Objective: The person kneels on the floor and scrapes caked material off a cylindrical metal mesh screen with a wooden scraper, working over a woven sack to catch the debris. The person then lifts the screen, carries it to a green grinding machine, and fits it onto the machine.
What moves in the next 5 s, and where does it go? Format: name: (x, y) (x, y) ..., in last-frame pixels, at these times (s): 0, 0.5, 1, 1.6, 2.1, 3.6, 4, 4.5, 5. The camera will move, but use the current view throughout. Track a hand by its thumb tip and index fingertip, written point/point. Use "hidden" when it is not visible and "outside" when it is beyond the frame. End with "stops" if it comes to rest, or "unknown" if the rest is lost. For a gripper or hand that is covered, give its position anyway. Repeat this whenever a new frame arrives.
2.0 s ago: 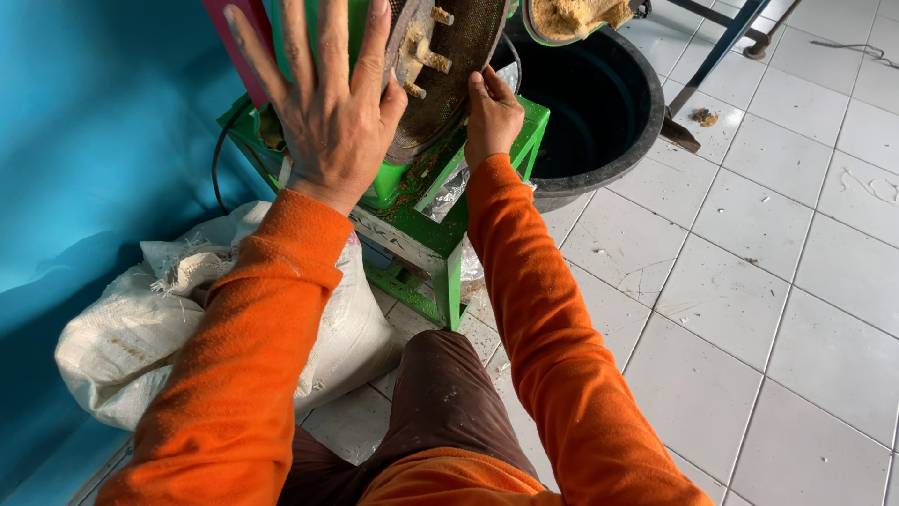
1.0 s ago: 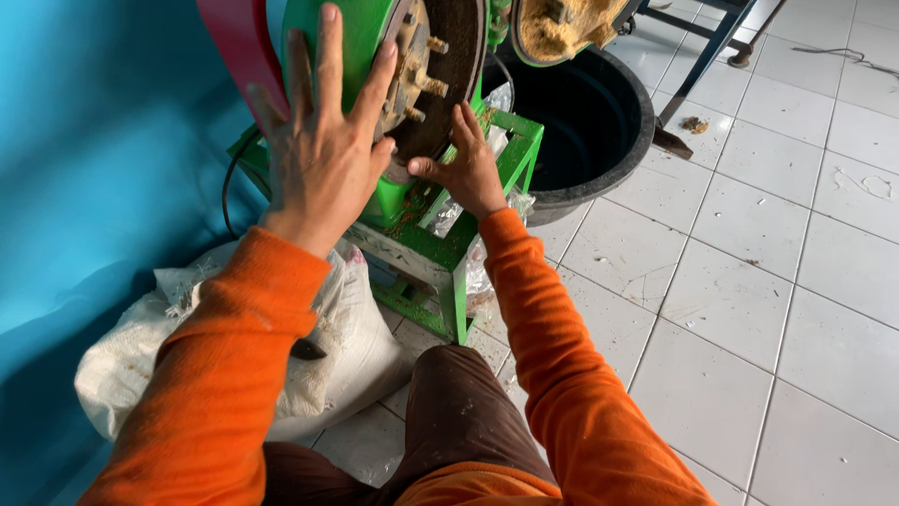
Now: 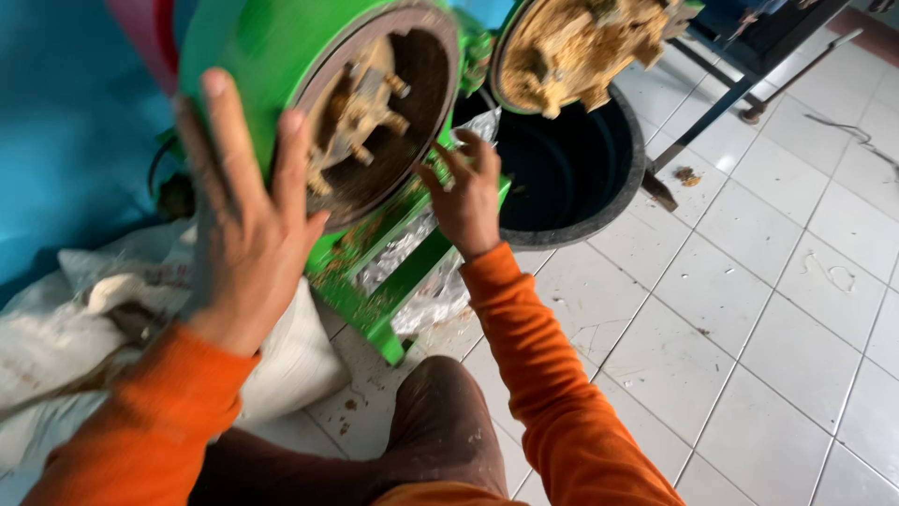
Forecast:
green grinder door with hopper: (583, 49) (586, 51) (628, 93) (527, 171) (458, 148) (519, 155) (525, 159) (523, 146) (520, 152)
left hand: (333, 213)/(288, 108) (324, 215)/(286, 117) (325, 212)/(287, 112) (344, 193)/(265, 121) (322, 193)/(255, 132) (341, 238)/(324, 230) (380, 229)/(378, 172) (434, 179)/(433, 152) (429, 184)/(425, 157)
right hand: (434, 170)/(451, 145) (692, 27)/outside (728, 152)/(730, 128) (525, 299)/(555, 264) (390, 292)/(416, 249) (462, 305)/(471, 301) (474, 311)/(485, 302) (476, 308)/(485, 317) (472, 309)/(481, 308)

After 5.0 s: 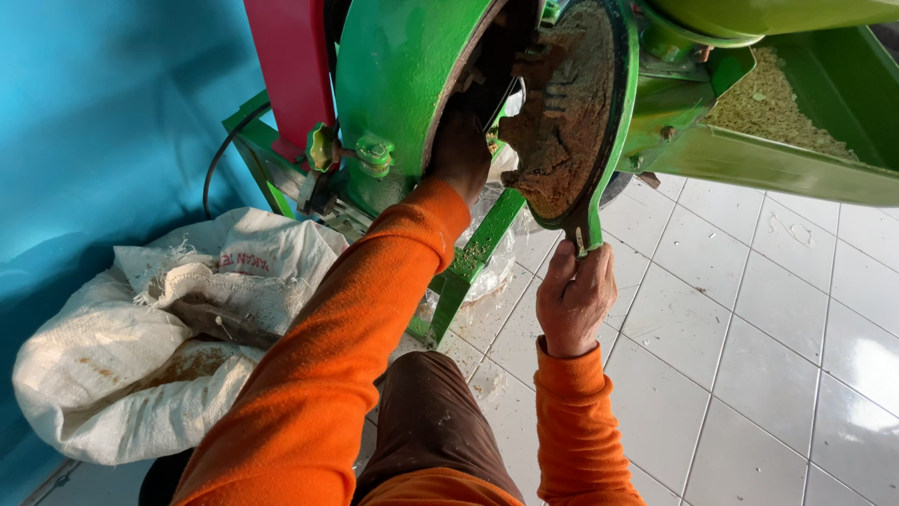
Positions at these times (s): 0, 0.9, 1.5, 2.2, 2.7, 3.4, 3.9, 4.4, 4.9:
green grinder door with hopper: (579, 112) (511, 104) (482, 89) (504, 80) (548, 93) (509, 87) (482, 88) (498, 88) (566, 107)
left hand: (474, 159)/(466, 135) (385, 230)/(378, 195) (355, 155)/(354, 134) (434, 222)/(371, 133) (460, 230)/(365, 158) (438, 205)/(369, 138) (429, 201)/(370, 131) (447, 210)/(428, 192) (523, 254)/(510, 224)
right hand: (568, 243)/(573, 244) (438, 217)/(466, 218) (401, 198)/(434, 205) (789, 322)/(881, 304) outside/(891, 290) (809, 319)/(802, 314) (461, 156)/(460, 168) (465, 196)/(476, 171) (524, 226)/(540, 215)

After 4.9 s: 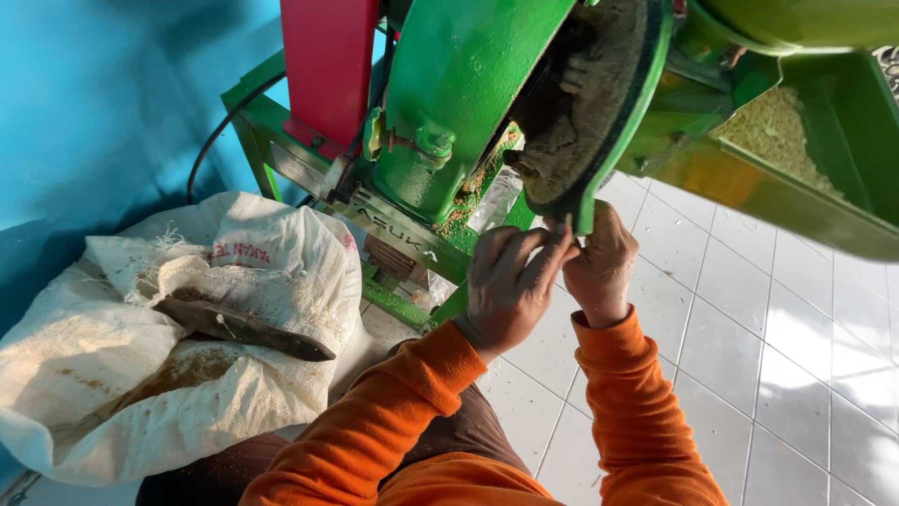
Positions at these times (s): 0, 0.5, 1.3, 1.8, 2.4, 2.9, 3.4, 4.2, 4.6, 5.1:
green grinder door with hopper: (607, 101) (631, 112) (623, 107) (611, 109) (599, 96) (581, 84) (565, 71) (561, 71) (562, 67) (543, 64)
left hand: (570, 251)/(566, 222) (605, 243)/(611, 197) (596, 239)/(599, 191) (578, 237)/(586, 197) (543, 234)/(551, 197) (516, 227)/(518, 186) (487, 211)/(481, 184) (487, 200)/(466, 185) (438, 167)/(380, 101) (484, 173)/(416, 68)
right hand: (555, 220)/(572, 209) (592, 229)/(608, 218) (589, 228)/(598, 219) (573, 228)/(583, 217) (553, 214)/(558, 209) (529, 201)/(531, 195) (500, 191)/(507, 184) (488, 190)/(497, 181) (496, 187)/(494, 177) (486, 180)/(488, 170)

